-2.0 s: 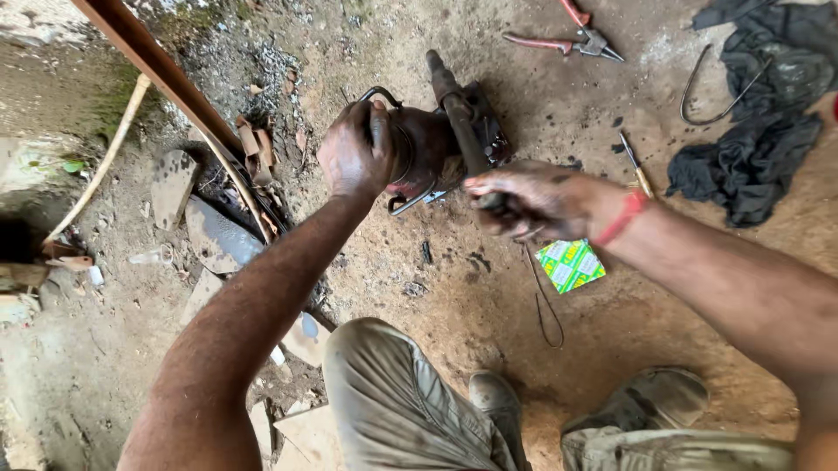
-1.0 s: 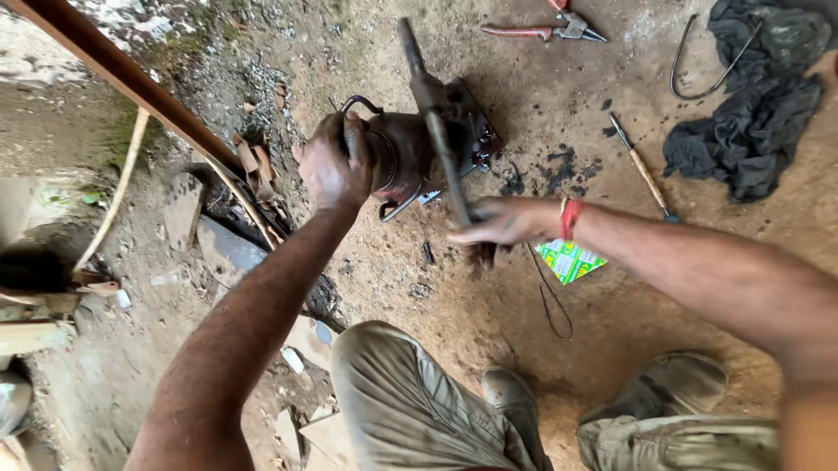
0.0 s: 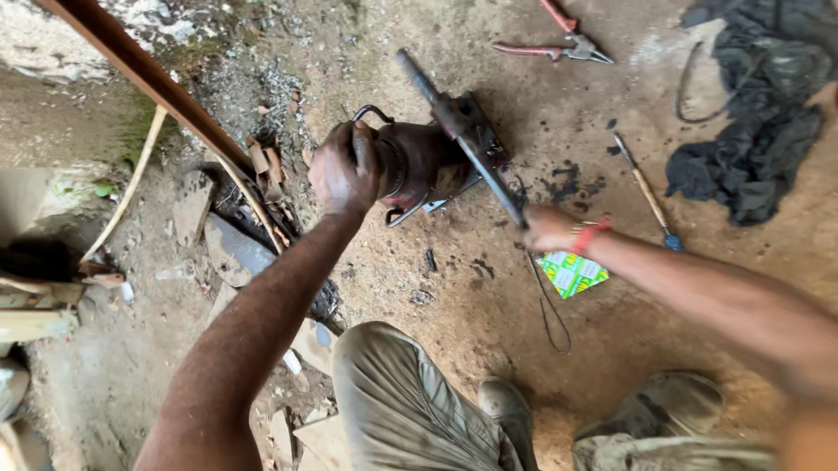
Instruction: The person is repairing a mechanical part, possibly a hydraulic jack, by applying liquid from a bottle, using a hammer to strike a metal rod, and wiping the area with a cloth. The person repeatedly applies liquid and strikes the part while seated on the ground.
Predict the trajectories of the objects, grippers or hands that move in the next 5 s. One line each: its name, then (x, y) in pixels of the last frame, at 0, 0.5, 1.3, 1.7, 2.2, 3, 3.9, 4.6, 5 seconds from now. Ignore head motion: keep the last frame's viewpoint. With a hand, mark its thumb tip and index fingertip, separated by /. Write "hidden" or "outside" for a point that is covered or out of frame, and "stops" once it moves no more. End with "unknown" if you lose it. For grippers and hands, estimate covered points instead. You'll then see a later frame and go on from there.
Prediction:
metal jack handle rod: (463, 139) (457, 149) (452, 145) (450, 144) (448, 149) (463, 133) (463, 133) (447, 140) (449, 143)
dark wiping cloth: (741, 165) (741, 165) (741, 165) (741, 165) (741, 165) (719, 167) (614, 119) (486, 112) (497, 118)
left hand: (360, 122)/(363, 133) (365, 120)/(355, 123) (370, 123)/(363, 129) (366, 125)/(364, 132) (366, 125)/(362, 135) (390, 109)/(381, 118) (517, 235)/(494, 221) (457, 182)/(468, 204) (458, 176)/(472, 198)
right hand: (488, 242)/(511, 246) (483, 228)/(492, 240) (473, 231)/(490, 240) (478, 231)/(495, 242) (463, 243)/(482, 260) (740, 148)/(768, 135) (635, 105)/(640, 87) (469, 151)/(473, 117) (498, 161)/(497, 149)

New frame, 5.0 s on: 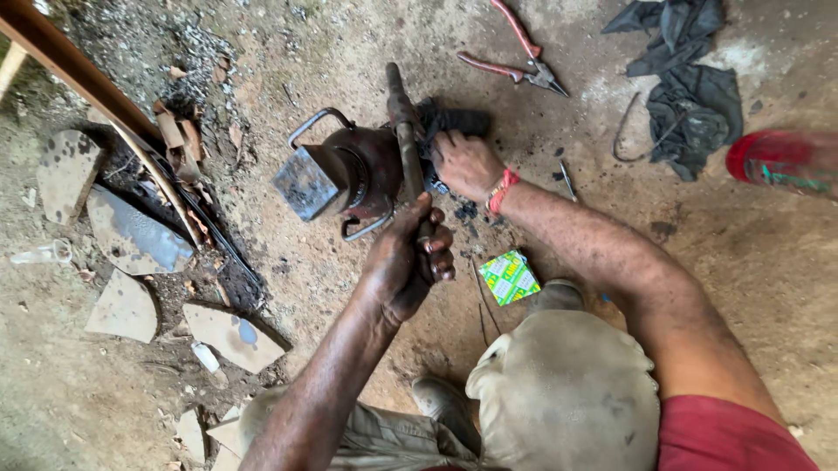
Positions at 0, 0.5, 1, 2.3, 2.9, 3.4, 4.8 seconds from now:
dark wiping cloth: (452, 126) (443, 111) (451, 116) (435, 116) (442, 124) (446, 121) (441, 130)
right hand: (448, 168)/(447, 156) (449, 143)/(443, 119) (451, 166)/(450, 155) (439, 148)/(436, 126) (456, 164)/(452, 159) (437, 131)/(433, 122) (444, 142)/(423, 120)

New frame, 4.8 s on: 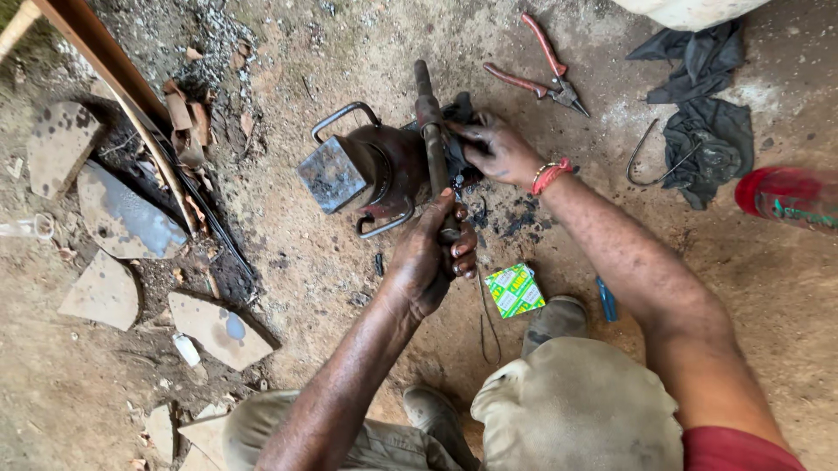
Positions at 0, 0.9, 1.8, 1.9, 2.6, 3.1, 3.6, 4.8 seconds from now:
dark wiping cloth: (460, 137) (478, 163) (460, 143) (453, 146) (484, 155) (497, 169) (494, 142) (494, 184)
left hand: (444, 192)/(457, 218) (495, 173)/(521, 192) (438, 192)/(455, 217) (430, 188)/(448, 212) (433, 178)/(449, 203) stops
right hand: (459, 150)/(442, 126) (489, 156)/(482, 142) (452, 156)/(441, 132) (447, 158)/(436, 134) (456, 178)/(454, 168) (446, 175)/(443, 161) (483, 116)/(479, 103) (440, 182)/(446, 173)

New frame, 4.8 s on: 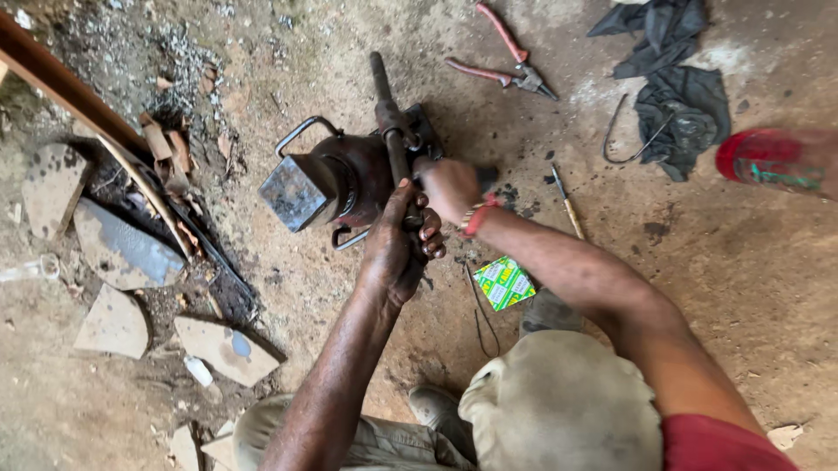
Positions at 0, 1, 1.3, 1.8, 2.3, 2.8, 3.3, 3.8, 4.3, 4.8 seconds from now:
metal jack handle rod: (395, 144) (396, 138) (395, 138) (396, 124) (387, 109) stops
dark wiping cloth: (474, 177) (437, 153) (455, 164) (508, 127) (498, 144) (483, 142) (478, 143) (469, 132) (460, 117) (432, 132)
left hand: (402, 182)/(421, 202) (420, 184)/(437, 206) (420, 182)/(438, 204) (466, 160)/(520, 165) (478, 176)/(489, 171) (434, 145)/(445, 139) (419, 146)/(425, 142) (425, 143)/(433, 135) (425, 140)/(438, 132) (471, 157)/(464, 164)
right hand: (420, 181)/(425, 172) (441, 182)/(432, 163) (469, 138)/(461, 132) (543, 135)/(529, 111) (498, 117)/(488, 105) (426, 122)/(423, 109) (421, 130)/(417, 121) (451, 142)/(449, 121) (450, 127)/(449, 113) (461, 122)/(453, 111)

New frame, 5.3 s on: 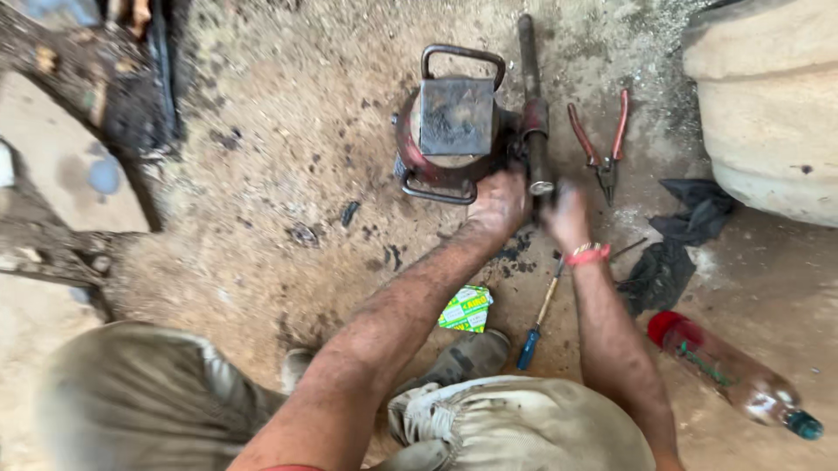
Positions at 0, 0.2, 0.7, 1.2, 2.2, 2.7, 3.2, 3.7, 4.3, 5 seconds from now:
dark wiping cloth: (516, 154) (517, 165) (533, 294) (497, 186) (513, 193) (500, 192) (512, 203) (573, 219) stops
blue-handled screwdriver: (543, 309) (543, 309) (543, 309) (543, 309) (543, 309) (543, 309) (543, 309) (543, 309) (546, 308) (526, 304)
left hand: (520, 186)/(513, 181) (529, 208)/(524, 209) (501, 268)/(496, 257) (469, 317)/(463, 313) (466, 337)/(460, 334) (470, 339)/(467, 336) (465, 340)/(461, 335) (461, 361)/(461, 351) (510, 280)/(502, 265) (537, 227)/(516, 210)
right hand: (537, 187)/(540, 169) (539, 156)/(544, 152) (556, 248)/(557, 252) (508, 187)/(513, 156) (521, 166)/(538, 170) (514, 187)/(517, 163) (521, 206)/(523, 204) (573, 313)/(590, 323) (545, 336)/(542, 333) (531, 324)/(519, 317)

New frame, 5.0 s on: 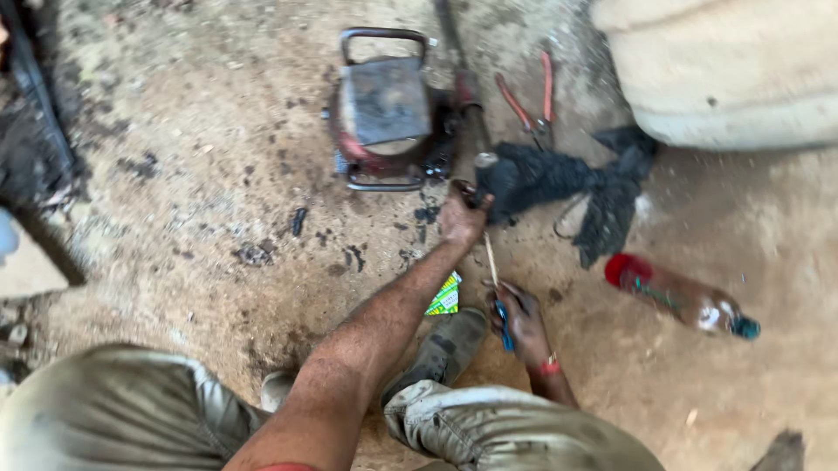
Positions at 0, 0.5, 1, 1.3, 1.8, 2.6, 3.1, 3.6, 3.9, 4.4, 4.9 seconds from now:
blue-handled screwdriver: (494, 275) (489, 214) (473, 204) (468, 188) (497, 218) (557, 211) (533, 192) (564, 197) (572, 245) (566, 253) (566, 253)
clear plastic bottle with red liquid and green cap: (678, 296) (678, 296) (678, 296) (678, 296) (678, 296) (678, 296) (678, 296) (678, 296) (678, 296) (693, 299) (610, 308)
left hand: (490, 199)/(467, 186) (475, 194)/(475, 190) (472, 175)/(485, 176) (466, 159)/(484, 164) (489, 194)/(500, 193) (527, 238)/(533, 224) (450, 133)/(452, 76) (419, 130)/(435, 98) (393, 119)/(397, 100) (423, 107)/(434, 85) (543, 285)/(583, 247)
right hand: (502, 293)/(490, 289) (506, 258)/(508, 231) (491, 255)/(487, 222) (484, 231)/(483, 214) (510, 253)/(511, 232) (570, 229)/(567, 202) (500, 233)/(499, 202) (519, 232)/(523, 222) (533, 282)/(543, 273) (632, 273)/(697, 304) (543, 282)/(556, 262)

